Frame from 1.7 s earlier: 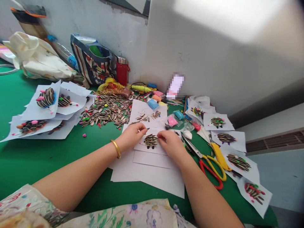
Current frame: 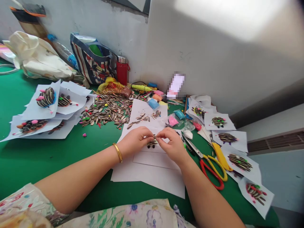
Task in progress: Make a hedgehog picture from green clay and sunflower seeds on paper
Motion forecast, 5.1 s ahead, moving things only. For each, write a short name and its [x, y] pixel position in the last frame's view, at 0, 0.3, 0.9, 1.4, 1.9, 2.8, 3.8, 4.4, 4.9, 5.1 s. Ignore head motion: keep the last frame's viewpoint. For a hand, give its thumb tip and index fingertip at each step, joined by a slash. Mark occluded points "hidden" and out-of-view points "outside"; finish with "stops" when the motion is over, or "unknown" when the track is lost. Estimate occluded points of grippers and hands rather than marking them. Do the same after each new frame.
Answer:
small handful of sunflower seeds: hidden hidden hidden hidden [137, 136] hidden hidden hidden [138, 136] [142, 140]
left hand: [153, 139]/[153, 141] [151, 131]/[151, 132] [151, 130]/[150, 132] [144, 121]/[147, 125] [136, 118]/[149, 122] [156, 135]/[151, 137] [149, 127]/[144, 129] [150, 128]/[144, 129] [137, 118]/[148, 123] [140, 119]/[154, 126]
right hand: [158, 138]/[157, 139] [164, 137]/[162, 138] [161, 138]/[160, 140] [160, 138]/[159, 140] [160, 135]/[158, 135] [155, 140]/[155, 138] [162, 140]/[159, 142] [161, 140]/[159, 142] [158, 138]/[155, 138] [148, 144]/[146, 140]

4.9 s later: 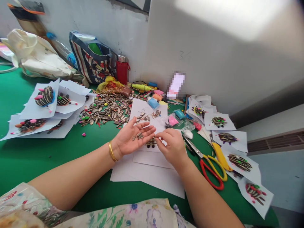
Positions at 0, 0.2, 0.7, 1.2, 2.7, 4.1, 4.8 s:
striped sunflower seed: hidden hidden [154, 138] [156, 135] [160, 142] [158, 142] hidden
left hand: [137, 117]/[147, 122] [140, 119]/[154, 126] [156, 135]/[155, 140] [157, 136]/[153, 138] [149, 127]/[145, 129] stops
right hand: [157, 138]/[155, 137] [147, 144]/[145, 140] [157, 138]/[154, 135] [159, 137]/[158, 140] [163, 142]/[163, 145] [161, 142]/[162, 144] [158, 141]/[153, 140]

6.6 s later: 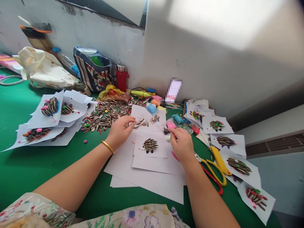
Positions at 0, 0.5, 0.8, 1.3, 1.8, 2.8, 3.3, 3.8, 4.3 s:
pink clay in clear wrapper: [171, 125] [171, 125] [171, 125] [171, 125] [171, 127] [157, 137] [154, 142] [155, 145] [155, 147]
left hand: [136, 123]/[137, 123] [141, 138]/[147, 136] [143, 138]/[148, 137] [144, 138]/[149, 137] [145, 139]/[150, 139] [152, 137]/[149, 136] [153, 142]/[153, 141] [154, 144]/[152, 144] [152, 143]/[153, 145]
right hand: [172, 133]/[168, 130] [164, 140]/[160, 140] [173, 134]/[170, 131] [172, 129]/[170, 124] [178, 132]/[173, 127] [158, 142]/[157, 134] [158, 143]/[153, 141] [157, 145]/[155, 145] [154, 146]/[152, 145]

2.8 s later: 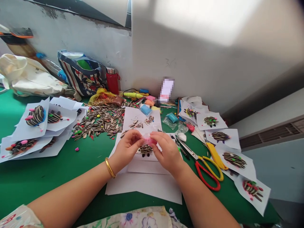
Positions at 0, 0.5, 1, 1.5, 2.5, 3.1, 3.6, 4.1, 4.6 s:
pink clay in clear wrapper: [150, 140] [148, 145] [149, 148] [149, 149] [151, 149] [150, 149] [151, 149] [151, 149] [155, 144]
left hand: [145, 140]/[142, 139] [147, 145]/[147, 143] [147, 147]/[146, 147] [146, 146]/[147, 148] [145, 146]/[148, 146] [147, 148]/[147, 147] [145, 146]/[144, 150] [144, 147]/[146, 146] [141, 139]/[140, 141]
right hand: [152, 145]/[149, 136] [152, 145]/[147, 144] [151, 147]/[148, 148] [148, 149]/[146, 148] [150, 148]/[149, 148] [148, 148]/[148, 148] [149, 148]/[150, 149] [150, 149]/[150, 149] [154, 145]/[154, 141]

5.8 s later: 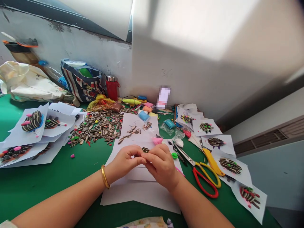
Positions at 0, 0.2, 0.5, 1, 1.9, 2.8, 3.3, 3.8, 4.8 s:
left hand: [147, 158]/[144, 162] [147, 159]/[147, 160] [146, 153]/[143, 158] [146, 155]/[142, 158] [145, 153]/[141, 161] [146, 156]/[147, 160] [147, 155]/[146, 159] [146, 154]/[144, 160] [138, 151]/[138, 151]
right hand: [145, 159]/[142, 156] [145, 158]/[143, 156] [144, 158]/[142, 152] [146, 158]/[143, 155] [144, 158]/[143, 156] [145, 157]/[144, 154] [145, 157]/[144, 153] [145, 156]/[143, 153] [145, 152]/[144, 152]

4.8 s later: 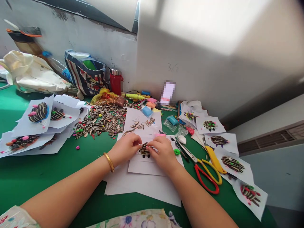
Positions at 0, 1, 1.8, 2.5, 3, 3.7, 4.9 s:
pale green clay ball: hidden hidden hidden hidden hidden [158, 140] [148, 150]
left hand: [141, 145]/[140, 146] [140, 147]/[140, 149] [140, 148]/[140, 149] [140, 148]/[141, 149] [139, 146]/[140, 148] [147, 145]/[146, 144] [148, 148]/[145, 152]
right hand: [148, 147]/[147, 146] [147, 147]/[145, 147] [146, 147]/[145, 147] [146, 147]/[144, 147] [168, 134]/[166, 135] [158, 142]/[156, 137] [150, 149]/[148, 149]

